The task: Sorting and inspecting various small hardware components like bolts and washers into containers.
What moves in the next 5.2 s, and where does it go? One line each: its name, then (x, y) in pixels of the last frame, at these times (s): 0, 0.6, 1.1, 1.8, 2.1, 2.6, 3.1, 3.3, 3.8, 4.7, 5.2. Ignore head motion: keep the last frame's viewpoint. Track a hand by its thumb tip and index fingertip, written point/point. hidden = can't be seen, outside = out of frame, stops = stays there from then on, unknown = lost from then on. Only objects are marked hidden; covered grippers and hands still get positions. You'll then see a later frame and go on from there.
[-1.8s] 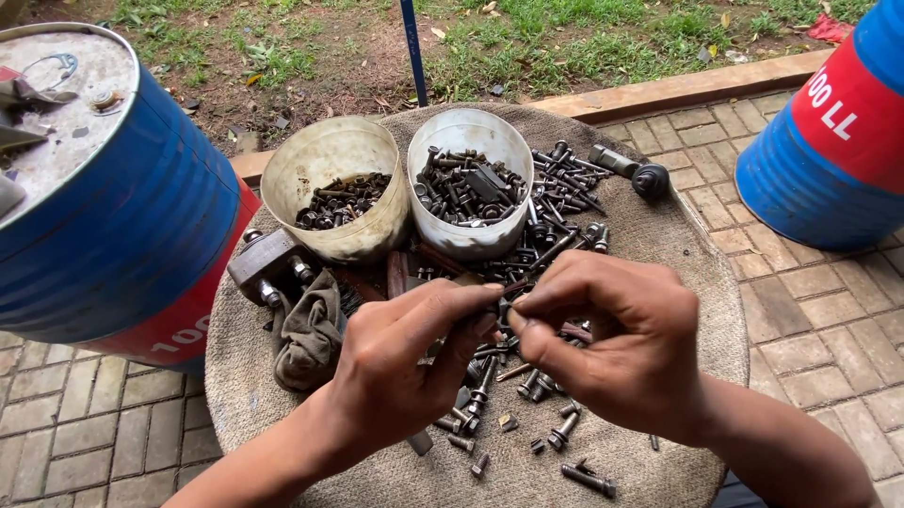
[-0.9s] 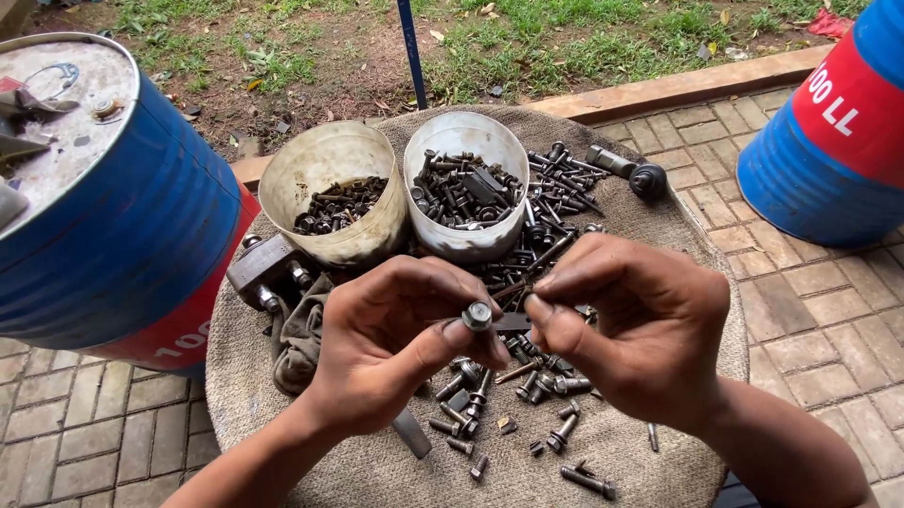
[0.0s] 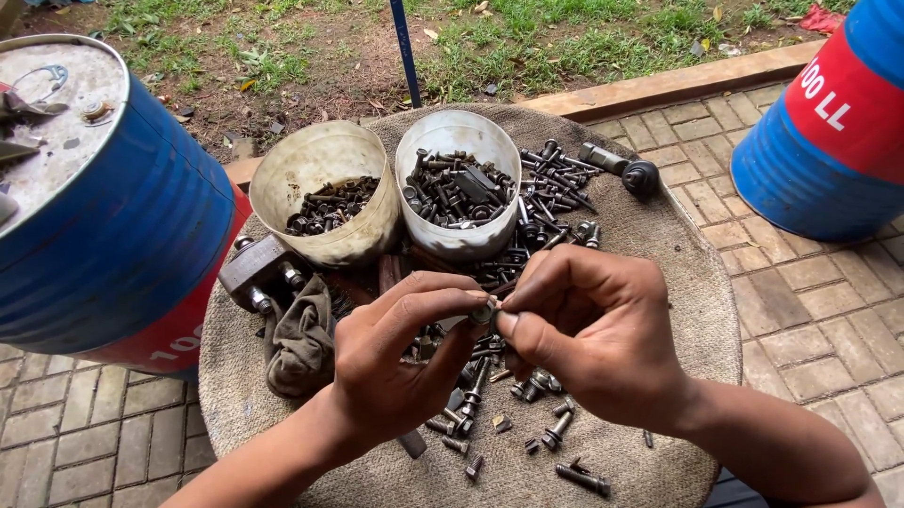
steel flange bolt: (483, 310) (484, 319) (512, 264) (492, 306) (491, 313) (496, 317) (488, 295) (478, 307) (480, 315) stops
small dark piece of sandpaper: (497, 310) (500, 318) (559, 287) (504, 310) (507, 303) (503, 315) (499, 299) (492, 304) (501, 307) (493, 328) (497, 329)
left hand: (476, 322)/(479, 301) (479, 326)/(478, 307) (525, 278)/(516, 216) (491, 317)/(490, 295) (497, 317)/(487, 309) (503, 326)/(494, 308) (487, 308)/(496, 283) (483, 310)/(477, 293) (484, 313)/(472, 326) (480, 313)/(469, 323) (474, 324)/(465, 330)
right hand: (497, 320)/(514, 320) (500, 320)/(520, 325) (573, 281)/(597, 286) (506, 324)/(520, 319) (505, 303)/(524, 304) (505, 321)/(519, 318) (501, 307)/(506, 298) (497, 315)/(495, 304) (502, 306)/(509, 304) (499, 327)/(499, 329) (502, 318)/(504, 328)

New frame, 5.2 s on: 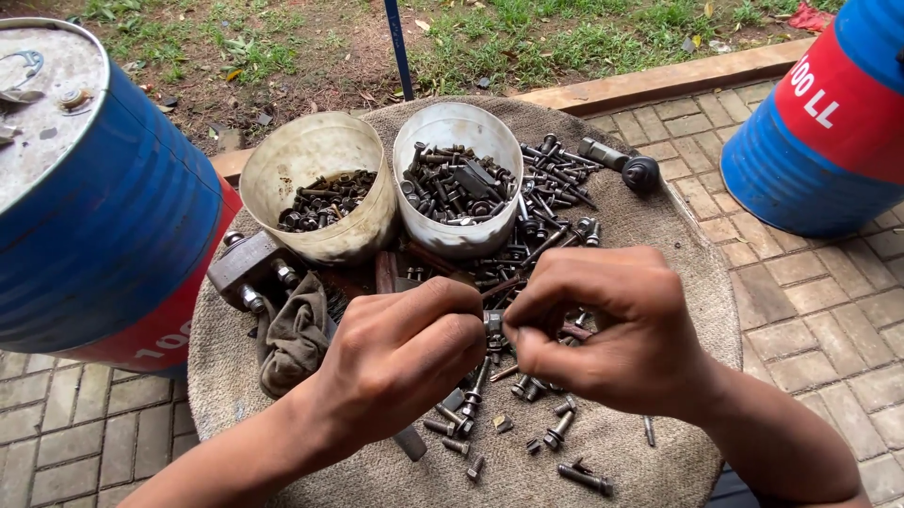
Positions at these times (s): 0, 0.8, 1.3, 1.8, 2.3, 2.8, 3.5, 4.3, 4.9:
steel flange bolt: (490, 322) (490, 319) (492, 323) (493, 325) (484, 312) (480, 288) (505, 298) (493, 303) (487, 298)
small dark piece of sandpaper: (504, 329) (501, 323) (504, 327) (507, 332) (504, 283) (499, 286) (515, 298) (510, 307) (500, 305)
left hand: (482, 324)/(471, 330) (485, 330)/(475, 331) (482, 336)/(479, 338) (476, 349)/(478, 344) (478, 325)/(468, 320) (479, 296)/(485, 272) (490, 311)/(504, 296) (484, 313)/(460, 320) (490, 308)/(493, 280)
right hand: (509, 318)/(512, 328) (502, 319)/(505, 326) (507, 319)/(510, 329) (514, 329)/(515, 331) (504, 286)/(511, 286) (509, 299)/(508, 277) (515, 303)/(528, 299) (510, 305)/(530, 305) (499, 314)/(512, 306)

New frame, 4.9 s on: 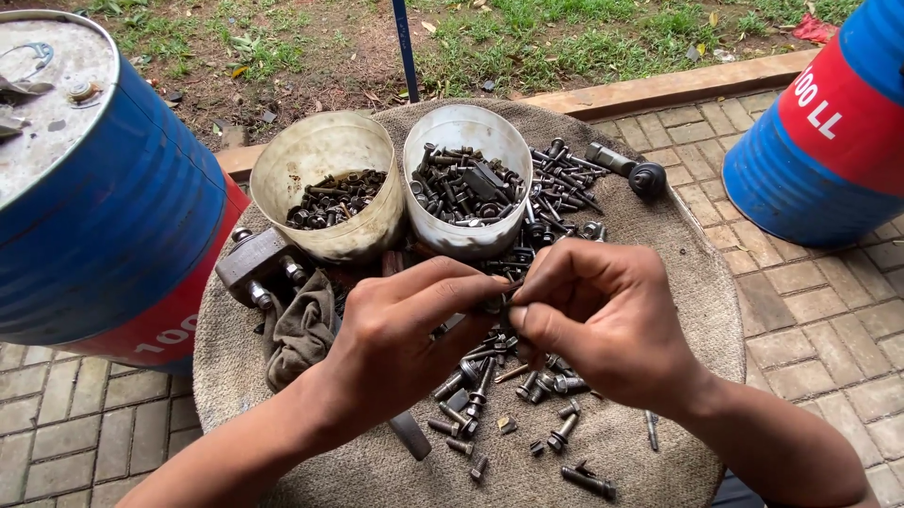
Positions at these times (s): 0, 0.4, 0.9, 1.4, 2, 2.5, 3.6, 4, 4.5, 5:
steel flange bolt: (497, 302) (492, 311) (492, 306) (494, 312) (496, 317) (507, 320) (510, 309) (511, 307) (506, 308) hidden
small dark piece of sandpaper: (508, 309) (508, 317) (505, 314) (509, 309) (510, 313) (520, 314) (522, 312) (525, 309) (520, 314) (534, 309)
left hand: (499, 311)/(503, 283) (502, 314)/(491, 296) (501, 311)/(484, 291) (502, 320)/(491, 297) (503, 324)/(492, 303) (505, 327)/(512, 301) (504, 310)/(512, 300) (493, 307)/(516, 293) (493, 312)/(510, 293) (491, 313)/(526, 301)
right hand: (507, 318)/(521, 310) (507, 323)/(524, 317) (504, 321)/(520, 316) (509, 307)/(528, 309) (508, 310)/(527, 312) (515, 312)/(535, 315) (521, 312)/(545, 317) (526, 305)/(546, 310) (522, 313)/(550, 319) (532, 305)/(557, 309)

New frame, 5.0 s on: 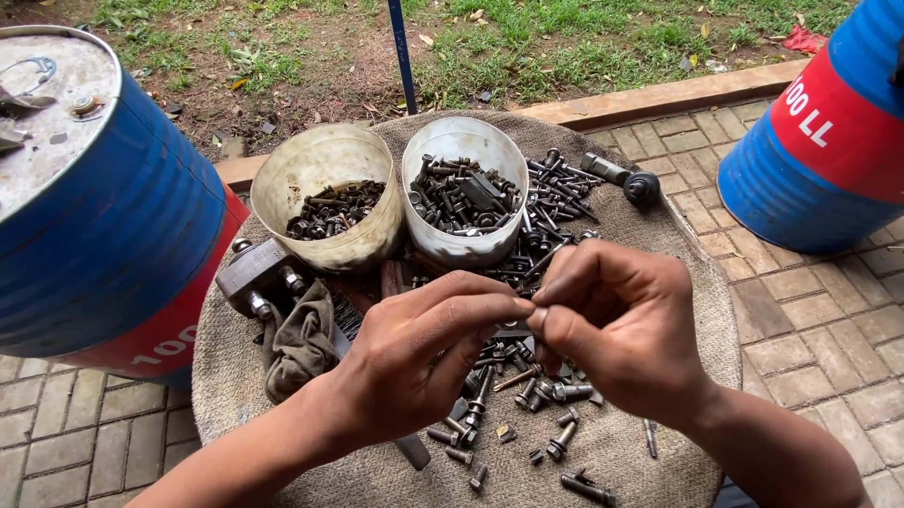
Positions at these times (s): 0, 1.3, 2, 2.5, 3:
small dark piece of sandpaper: (531, 316) (509, 302) (504, 310) (510, 306) (510, 304)
left hand: (489, 320)/(522, 308) (495, 322)/(516, 271) (498, 323)/(509, 308) (492, 320)/(514, 301) (484, 315)/(513, 276)
right hand: (529, 312)/(554, 315) (514, 308)/(523, 297) (515, 323)/(506, 311) (522, 321)/(517, 307) (521, 329)/(516, 307)

